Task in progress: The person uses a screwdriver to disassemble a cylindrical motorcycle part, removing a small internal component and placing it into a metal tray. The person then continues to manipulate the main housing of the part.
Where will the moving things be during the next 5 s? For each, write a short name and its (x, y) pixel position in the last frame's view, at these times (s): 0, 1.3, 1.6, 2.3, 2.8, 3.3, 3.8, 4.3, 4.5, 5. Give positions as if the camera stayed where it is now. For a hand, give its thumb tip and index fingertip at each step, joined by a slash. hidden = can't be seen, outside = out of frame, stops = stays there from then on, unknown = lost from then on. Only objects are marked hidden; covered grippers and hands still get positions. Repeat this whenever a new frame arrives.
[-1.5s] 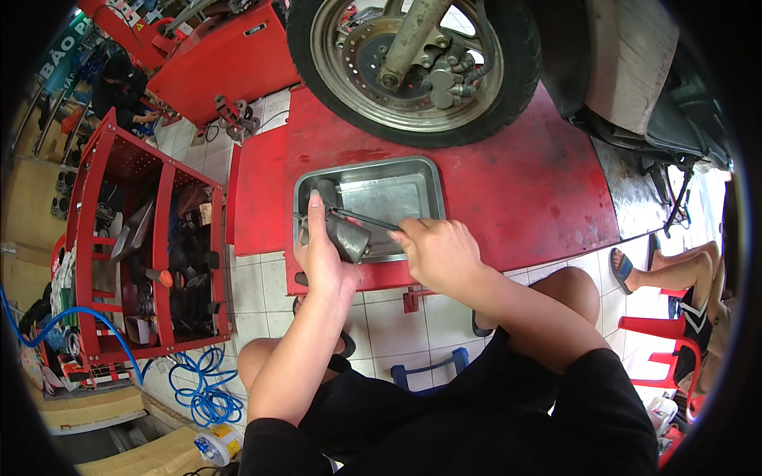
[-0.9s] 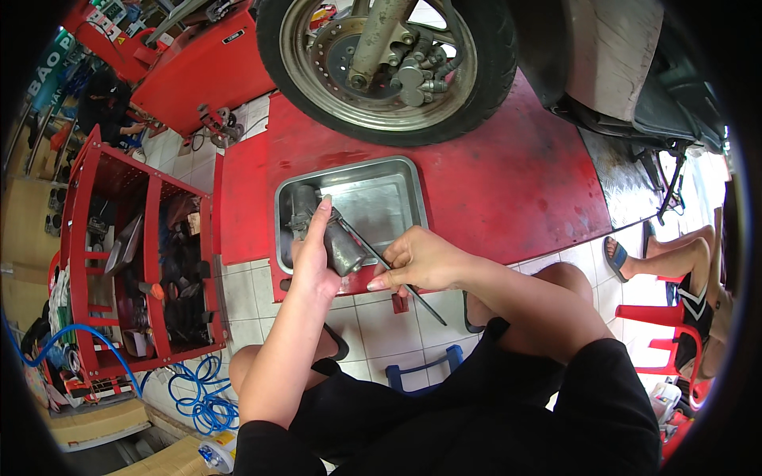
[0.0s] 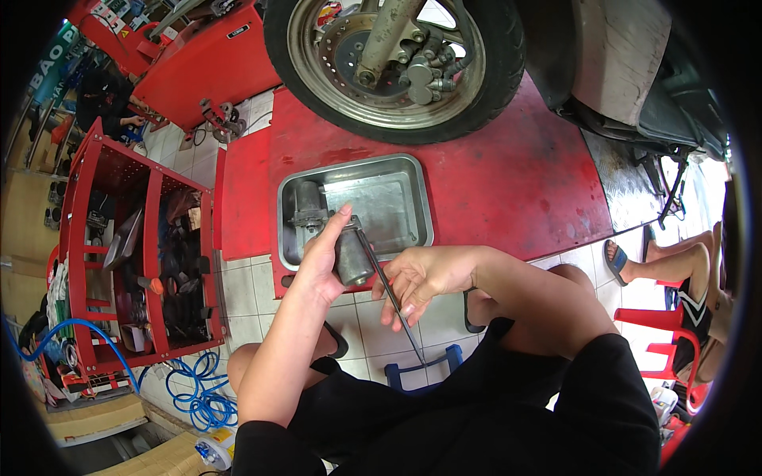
cylindrical metal starter motor: (351, 253) (346, 251) (343, 250) (345, 252) (341, 249) (341, 246) (340, 247) (342, 245) (345, 242) (374, 237)
long black screwdriver: (389, 293) (388, 293) (388, 293) (385, 296) (383, 293) (385, 291) (384, 293) (391, 290) (394, 286) (405, 283)
left hand: (344, 205)/(355, 223) (334, 202)/(349, 220) (327, 201)/(349, 220) (323, 201)/(349, 221) (322, 199)/(345, 218) (322, 197)/(345, 216) (320, 197)/(344, 217) (324, 194)/(342, 213) (328, 195)/(345, 213) (374, 195)/(380, 209)
right hand: (399, 316)/(379, 302) (386, 309)/(370, 298) (383, 306)/(369, 297) (383, 304)/(367, 301) (380, 300)/(377, 306) (385, 302)/(375, 304) (385, 306)/(377, 305) (384, 304)/(382, 298) (382, 301)/(381, 295) (399, 291)/(402, 290)

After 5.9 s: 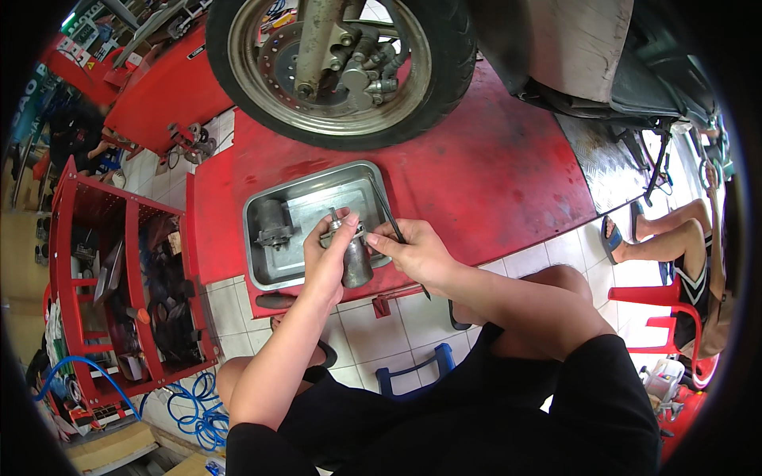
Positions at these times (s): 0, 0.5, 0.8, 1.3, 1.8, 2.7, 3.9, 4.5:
cylindrical metal starter motor: (354, 256) (323, 259) (296, 267) (288, 276) (292, 276) (289, 279) (290, 278) (282, 264)
long black screwdriver: (398, 234) (390, 216) (400, 217) (401, 211) (426, 222) (422, 218) (419, 212) (348, 235)
small metal screw: (363, 234) (367, 218) (362, 220) (354, 223) (370, 242) stops
left hand: (354, 215)/(348, 212) (304, 215)/(316, 222) (272, 221)/(289, 232) (264, 230)/(283, 237) (268, 231)/(285, 241) (265, 235)/(286, 245) (267, 232)/(289, 244) (224, 236)/(279, 225)
right hand: (370, 236)/(369, 240) (368, 220)/(372, 221) (394, 230)/(390, 225) (391, 224)/(392, 222) (418, 239)/(417, 236) (411, 233)/(408, 228) (407, 229)/(405, 226) (331, 251)/(349, 229)

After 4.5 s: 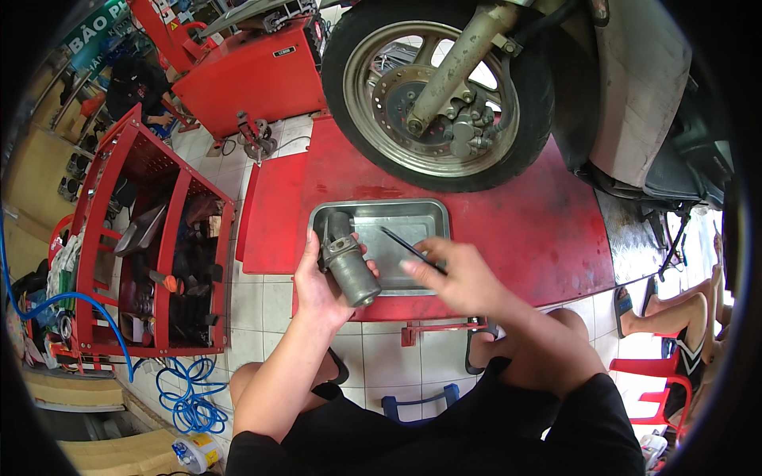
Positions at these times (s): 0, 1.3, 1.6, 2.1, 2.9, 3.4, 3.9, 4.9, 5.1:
cylindrical metal starter motor: (351, 270) (355, 278) (356, 277) (354, 277) (355, 272) (368, 282) (370, 292) (362, 287) (360, 286)
long black screwdriver: (423, 257) (400, 285) (398, 286) (392, 288) (394, 285) (401, 312) (401, 331) stops
left hand: (303, 230)/(357, 235) (335, 237)/(348, 247) (335, 236)/(346, 245) (334, 234)/(344, 243) (331, 232)/(338, 240) (359, 239)/(357, 243) (367, 247)/(368, 259) (357, 241)/(362, 253) (355, 239)/(361, 252)
right hand: (410, 267)/(419, 253) (408, 294)/(395, 293) (408, 292)/(398, 298) (403, 292)/(391, 310) (397, 291)/(392, 292) (398, 334)/(410, 321) (403, 350)/(388, 341) stops

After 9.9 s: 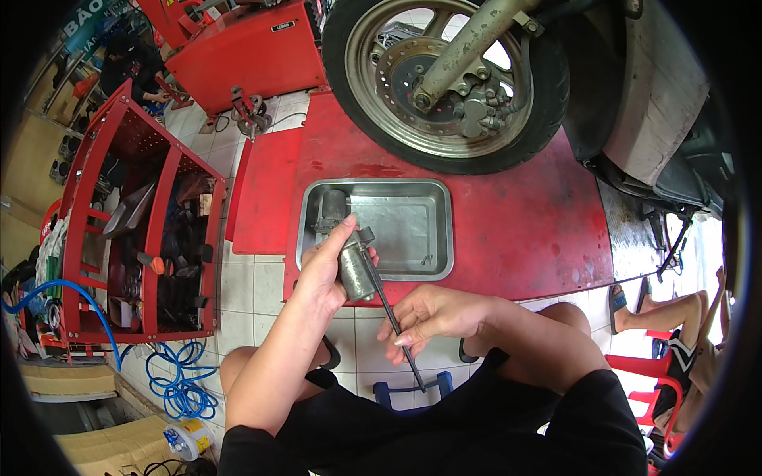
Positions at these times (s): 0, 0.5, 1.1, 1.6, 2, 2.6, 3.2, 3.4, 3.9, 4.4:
cylindrical metal starter motor: (356, 267) (376, 254) (423, 257) (424, 258) (396, 241) (366, 262) (358, 286) (357, 297) (354, 278) (362, 268)
long black screwdriver: (393, 320) (414, 304) (465, 237) (459, 238) (452, 243) (433, 222) (405, 258) (412, 251) (402, 287) (403, 273)
small metal screw: hidden hidden (444, 242) (443, 244) (433, 257) (426, 259) stops
left hand: (350, 216)/(357, 231) (377, 212)/(377, 226) (431, 217)/(421, 220) (434, 217)/(423, 219) (398, 196)/(392, 207) (368, 216)/(363, 219) (392, 301)/(369, 257) (353, 255)/(361, 255) (316, 238)/(347, 227) (303, 246)/(349, 240)
right hand: (397, 345)/(384, 341) (414, 327)/(408, 322) (442, 245)/(439, 249) (437, 250)/(435, 259) (437, 257)/(441, 260) (419, 241)/(423, 242) (414, 278)/(405, 264) (406, 280)/(401, 269) (376, 302)/(373, 293) (369, 314)/(390, 278)

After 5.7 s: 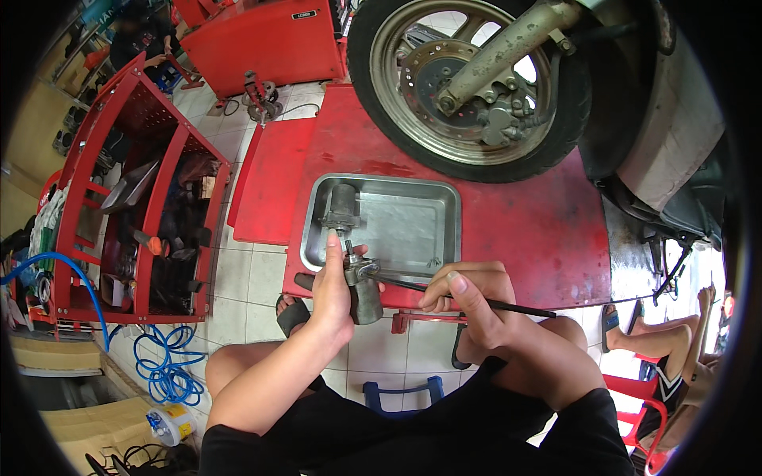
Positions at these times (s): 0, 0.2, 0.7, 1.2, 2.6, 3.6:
long black screwdriver: (462, 296) (462, 296) (460, 297) (463, 295) (466, 303) (438, 337)
left hand: (330, 233)/(366, 250) (331, 233)/(365, 249) (333, 233)/(365, 249) (338, 234)/(363, 247) (355, 240)/(371, 259) (354, 241)/(359, 252)
right hand: (456, 279)/(429, 301) (453, 277)/(427, 294) (446, 281)/(424, 296) (445, 276)/(417, 285) (436, 296)/(418, 306) (422, 338)/(417, 331)

